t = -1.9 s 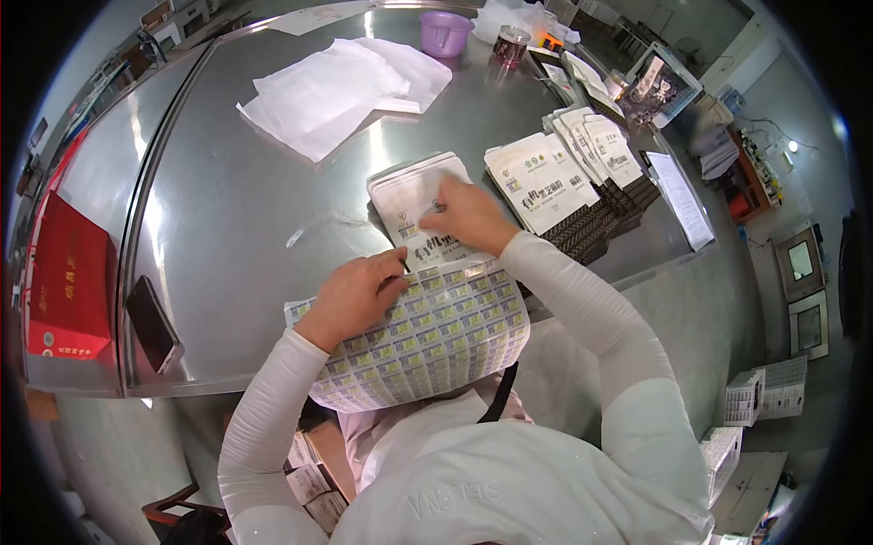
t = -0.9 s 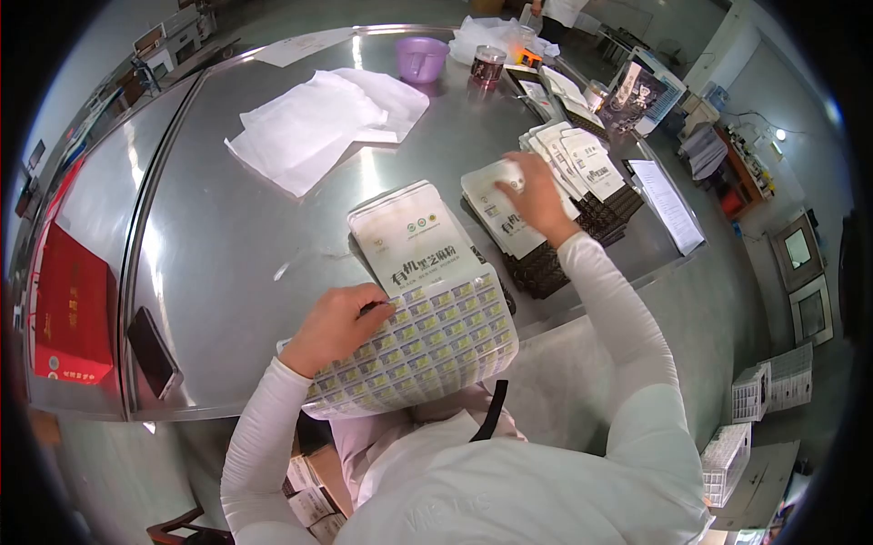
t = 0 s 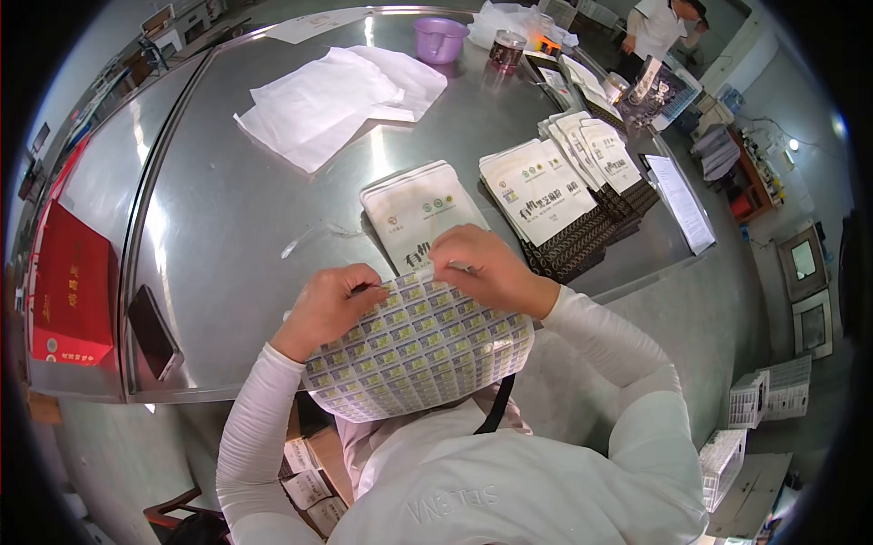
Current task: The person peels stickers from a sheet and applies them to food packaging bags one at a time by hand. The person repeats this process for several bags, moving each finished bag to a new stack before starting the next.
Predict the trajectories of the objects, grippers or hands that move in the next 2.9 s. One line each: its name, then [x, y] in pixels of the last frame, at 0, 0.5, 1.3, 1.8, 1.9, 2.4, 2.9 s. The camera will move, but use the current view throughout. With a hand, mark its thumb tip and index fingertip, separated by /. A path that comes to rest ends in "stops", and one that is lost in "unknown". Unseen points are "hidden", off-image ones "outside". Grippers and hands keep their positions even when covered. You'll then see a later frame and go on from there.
sheet of stickers: [420, 345] [423, 343] [429, 344] [434, 342] [436, 341] [438, 343] [445, 353]
white printed packaging bag: [430, 228] [430, 228] [427, 231] [442, 224] [464, 209] [543, 201] [543, 201]
small sticker: [428, 271] [401, 236] [399, 237] [410, 233] [427, 209] [507, 189] [507, 189]
left hand: [379, 296]/[375, 293] [394, 297]/[389, 289] [394, 291]/[388, 284] [402, 289]/[395, 285] [404, 291]/[397, 286] [408, 292]/[402, 286] [398, 297]/[389, 290]
right hand: [438, 266]/[442, 258] [403, 235]/[412, 235] [438, 219]/[462, 184] [464, 194]/[465, 188] [492, 171]/[493, 171] [444, 281]/[441, 256] [439, 298]/[444, 281]

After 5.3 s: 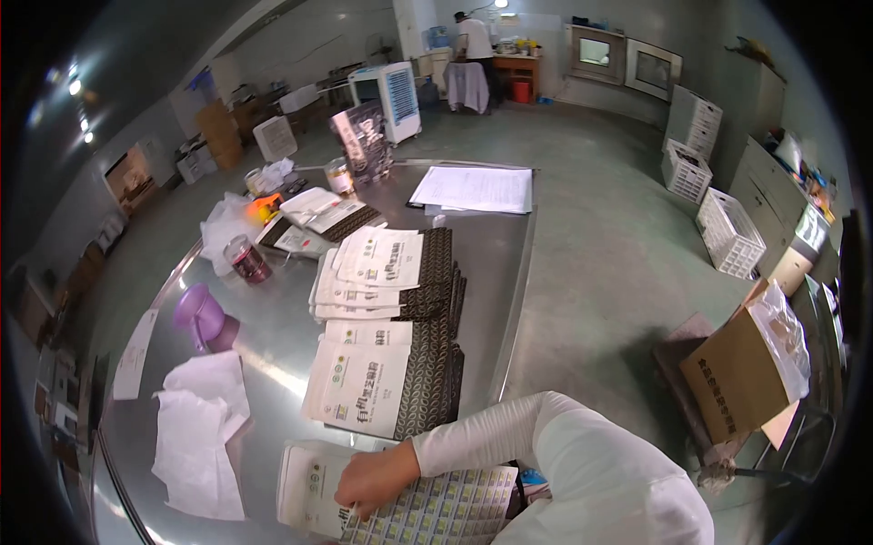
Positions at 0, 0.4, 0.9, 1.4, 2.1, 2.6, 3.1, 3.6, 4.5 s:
sheet of stickers: hidden [406, 543] outside outside outside outside outside outside outside
small sticker: hidden hidden hidden hidden hidden hidden outside [310, 544] [321, 468]

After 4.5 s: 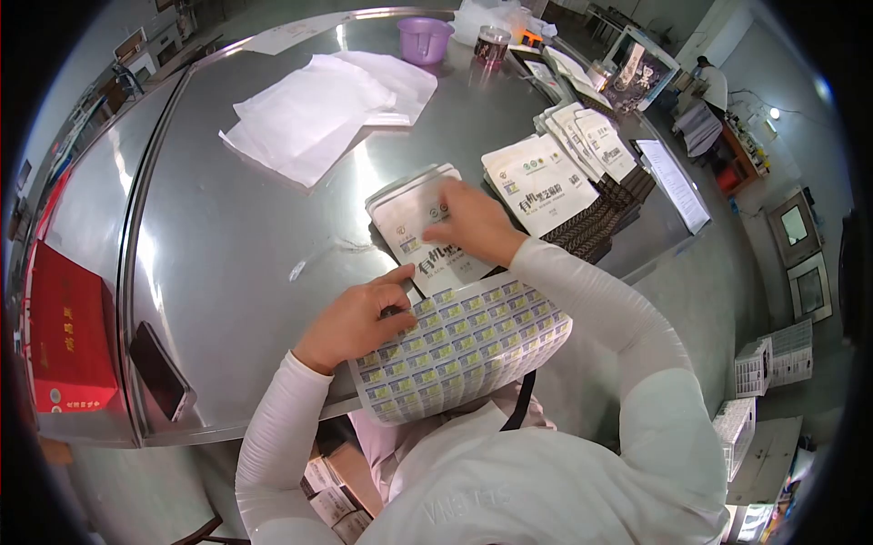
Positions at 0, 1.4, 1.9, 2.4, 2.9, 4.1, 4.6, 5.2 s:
white printed packaging bag: hidden [438, 234] [438, 234] [438, 234] [438, 234] [438, 234] [448, 236] [547, 194]
small sticker: hidden hidden hidden [440, 291] [434, 252] [410, 247] [410, 245] [515, 199]
left hand: [408, 324]/[403, 318] [405, 307]/[401, 302] [405, 308]/[398, 304] [404, 311]/[396, 309] [406, 301]/[402, 296] [410, 309]/[403, 302] [412, 305]/[403, 302] [409, 300]/[403, 299]
right hand: [428, 235]/[444, 202] [443, 293]/[442, 273] [449, 303]/[453, 285] [449, 295]/[454, 286] [441, 253]/[447, 246] [426, 233]/[444, 197] [464, 203]/[474, 185] [451, 278]/[447, 254]

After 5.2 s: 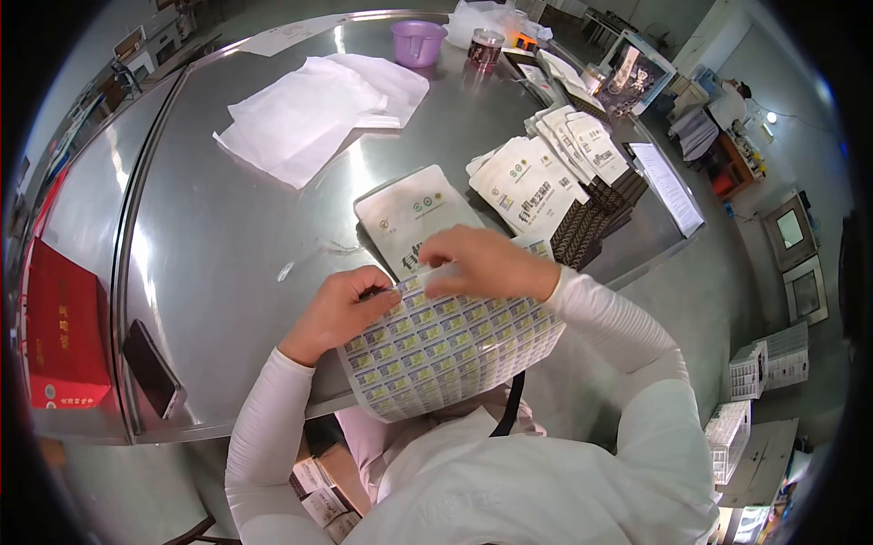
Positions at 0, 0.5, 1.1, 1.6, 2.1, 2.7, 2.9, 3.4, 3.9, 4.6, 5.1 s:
sheet of stickers: [447, 341] [449, 335] [448, 335] [454, 340] [452, 344] [453, 349] [456, 347] [459, 350] [462, 337] [464, 331] [464, 339]
white printed packaging bag: [426, 230] [426, 230] [426, 230] [426, 230] [426, 230] [426, 230] [427, 234] [434, 231] [531, 193] stops
small sticker: hidden [422, 273] [398, 231] [402, 246] [392, 245] [395, 242] [395, 239] [394, 240] [436, 220] [493, 194] [493, 194]
small sticker: hidden hidden hidden hidden hidden hidden hidden hidden hidden [424, 265] [404, 240]
left hand: [394, 300]/[388, 300] [382, 295]/[375, 297] [383, 291]/[376, 294] [392, 300]/[388, 296] [392, 304]/[384, 299] [392, 305]/[385, 302] [392, 301]/[384, 300] [394, 298]/[386, 296] [392, 295]/[386, 294] [385, 285]/[381, 286] [393, 290]/[389, 286]
right hand: [436, 279]/[433, 255] [431, 281]/[435, 267] [415, 244]/[420, 235] [406, 240]/[413, 238] [394, 238]/[402, 236] [398, 237]/[417, 220] [436, 222]/[459, 183] [451, 197]/[458, 184] [459, 223]/[459, 195] [433, 276]/[438, 264] [413, 240]/[420, 237]

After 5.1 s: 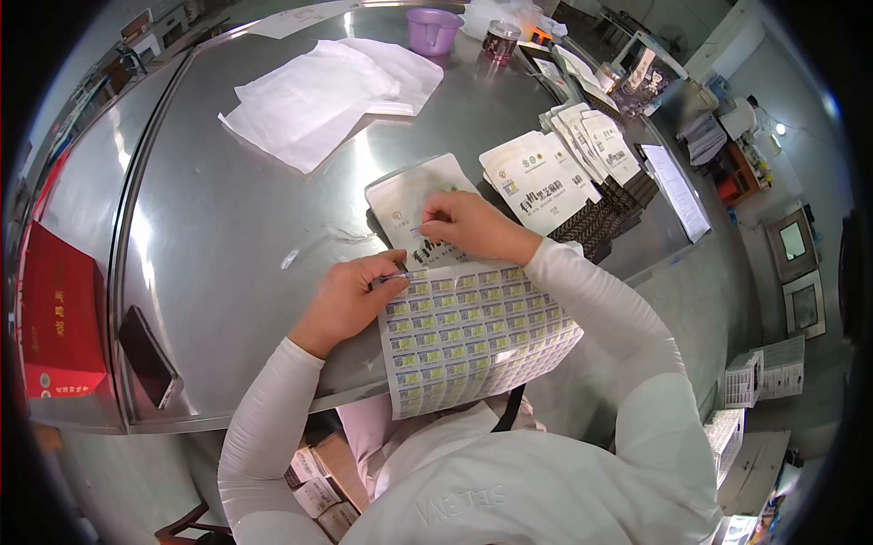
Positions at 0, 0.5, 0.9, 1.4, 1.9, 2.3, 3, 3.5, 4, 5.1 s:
sheet of stickers: [475, 337] [473, 337] [474, 338] [478, 339] [489, 329] [476, 332] [477, 330] [478, 335] [480, 338] [496, 326]
white printed packaging bag: [432, 221] [432, 221] [432, 221] [436, 225] [523, 192] [547, 191] [547, 191] [547, 191] [547, 191] hidden
white printed packaging bag: hidden hidden hidden hidden [434, 220] [434, 220] [434, 220] [434, 220] [434, 220] [539, 185]
small sticker: [416, 232] [402, 232] [403, 234] [406, 233] [488, 187] [511, 185] [511, 185] [511, 185] [511, 185] hidden
small sticker: hidden hidden hidden hidden hidden [419, 272] [413, 219] [403, 227] [404, 229] [507, 182]
right hand: [425, 231]/[433, 228] [406, 232]/[414, 226] [404, 235]/[417, 216] [447, 217]/[469, 170] [531, 141]/[531, 135] [432, 274]/[433, 255] [429, 235]/[436, 231] [406, 222]/[415, 217] [399, 227]/[411, 218] [541, 139]/[548, 125]

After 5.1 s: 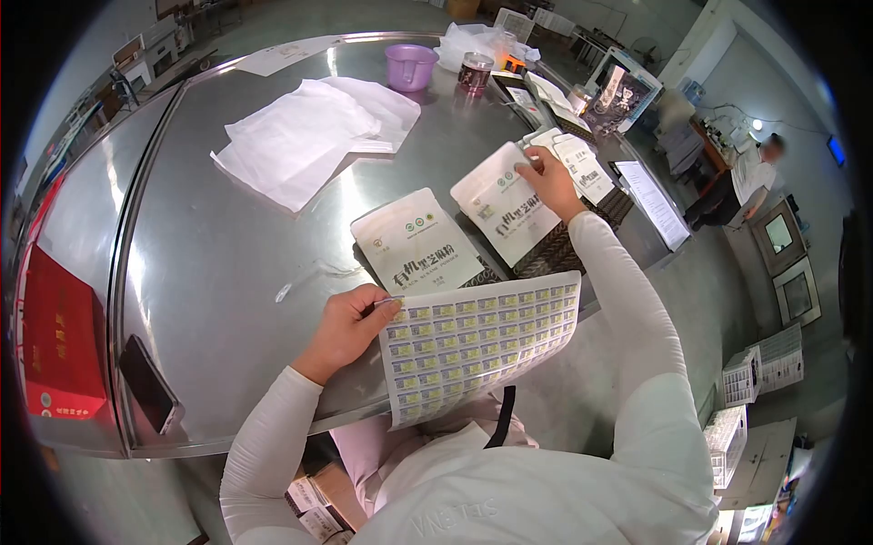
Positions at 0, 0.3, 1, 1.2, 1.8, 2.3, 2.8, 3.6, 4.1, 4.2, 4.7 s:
sheet of stickers: [477, 346] [466, 352] [456, 361] [460, 369] [460, 368] [461, 365] [462, 367] [465, 370] [466, 371] [468, 367] [465, 347]
white printed packaging bag: [420, 251] [420, 251] [420, 251] [420, 251] [420, 251] [420, 251] [420, 251] [425, 251] [428, 255] [438, 244] [525, 219]
small sticker: hidden hidden [401, 302] [396, 259] [389, 260] [388, 262] [388, 262] [386, 257] [389, 260] [403, 248] [497, 214]
left hand: [396, 306]/[395, 309] [389, 297]/[386, 308] [391, 313]/[392, 311] [391, 313]/[391, 307] [390, 316]/[388, 312] [390, 316]/[389, 311] [391, 318]/[390, 312] [395, 314]/[388, 310] [394, 312]/[391, 307] [394, 310]/[392, 306] [377, 296]/[373, 300]
right hand: [514, 168]/[520, 154] [414, 278]/[413, 262] [409, 303]/[413, 295] [406, 264]/[415, 262] [391, 259]/[401, 258] [389, 256]/[401, 255] [386, 261]/[399, 249] [431, 233]/[449, 197] [442, 226]/[444, 221] [462, 207]/[461, 208] [514, 212]/[514, 193]

